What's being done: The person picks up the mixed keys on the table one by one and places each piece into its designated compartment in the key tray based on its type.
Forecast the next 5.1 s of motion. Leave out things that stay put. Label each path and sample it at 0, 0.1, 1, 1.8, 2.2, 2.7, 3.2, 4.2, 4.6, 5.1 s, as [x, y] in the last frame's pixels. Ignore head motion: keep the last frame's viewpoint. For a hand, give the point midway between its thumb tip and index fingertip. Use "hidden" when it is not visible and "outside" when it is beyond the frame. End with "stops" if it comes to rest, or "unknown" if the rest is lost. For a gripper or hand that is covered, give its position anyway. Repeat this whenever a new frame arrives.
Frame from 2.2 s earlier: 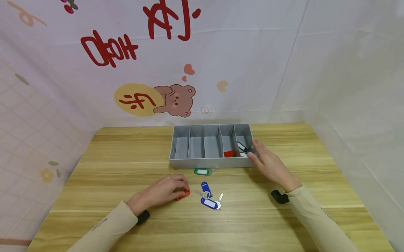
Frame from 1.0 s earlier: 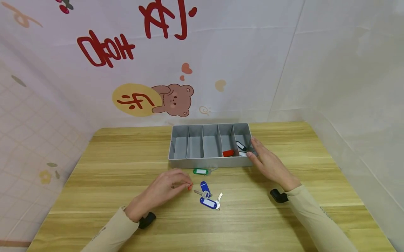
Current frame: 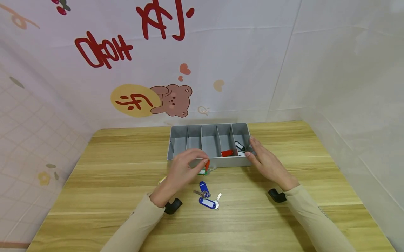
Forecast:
key with red tag: [207, 165] [210, 161] [229, 148] [228, 150] [227, 153] stops
left hand: [208, 161] [211, 158] [230, 144] [229, 144] [228, 142] [226, 142] [211, 155] [180, 177] [172, 180] [165, 181]

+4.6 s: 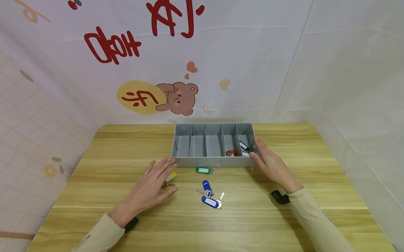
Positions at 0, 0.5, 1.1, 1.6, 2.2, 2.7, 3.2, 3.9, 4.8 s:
key with yellow tag: [169, 178] [169, 178] [169, 178] [169, 178] [168, 179] [163, 180] [167, 185] [177, 176] [195, 165]
left hand: [176, 178] [169, 179] [164, 181] [163, 182] [163, 183] [163, 181] [167, 181] [177, 175] [196, 159]

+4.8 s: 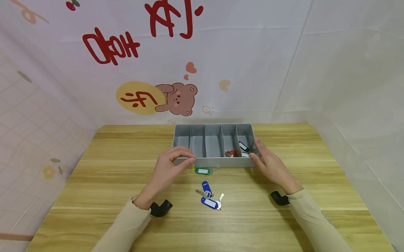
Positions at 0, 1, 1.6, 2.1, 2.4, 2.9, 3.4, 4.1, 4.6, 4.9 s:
key with yellow tag: [194, 166] [216, 148] [219, 145] [218, 144] [217, 145] [215, 149] stops
left hand: [195, 160] [219, 142] [223, 140] [222, 139] [221, 138] [222, 131] [220, 140] [211, 159] [210, 173] [212, 177]

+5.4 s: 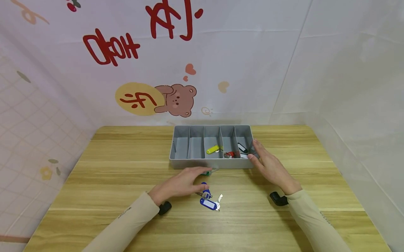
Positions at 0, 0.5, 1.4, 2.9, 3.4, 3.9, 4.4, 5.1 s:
key with green tag: [207, 173] [207, 181] [207, 181] [202, 174] [200, 165] [198, 153] [197, 148] [198, 145]
left hand: [211, 179] [208, 184] [207, 183] [202, 171] [200, 160] [197, 149] [197, 142] [199, 140]

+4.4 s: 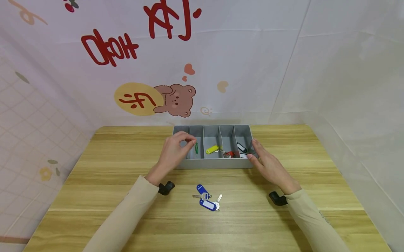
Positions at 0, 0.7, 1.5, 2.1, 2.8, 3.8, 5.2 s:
left hand: [196, 142] [198, 140] [199, 139] [202, 150] [213, 177] [212, 196] [209, 193]

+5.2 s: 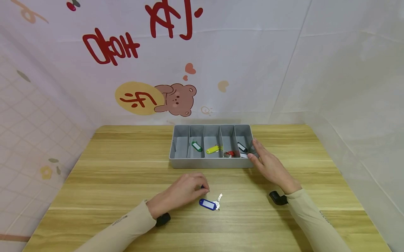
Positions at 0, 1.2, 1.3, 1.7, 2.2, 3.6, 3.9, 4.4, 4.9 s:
key with blue tag: [203, 189] [194, 168] [191, 168] [189, 161] [185, 149] stops
left hand: [209, 193] [192, 167] [191, 165] [189, 158] [183, 145] [180, 145] [179, 138] [188, 147] [207, 165]

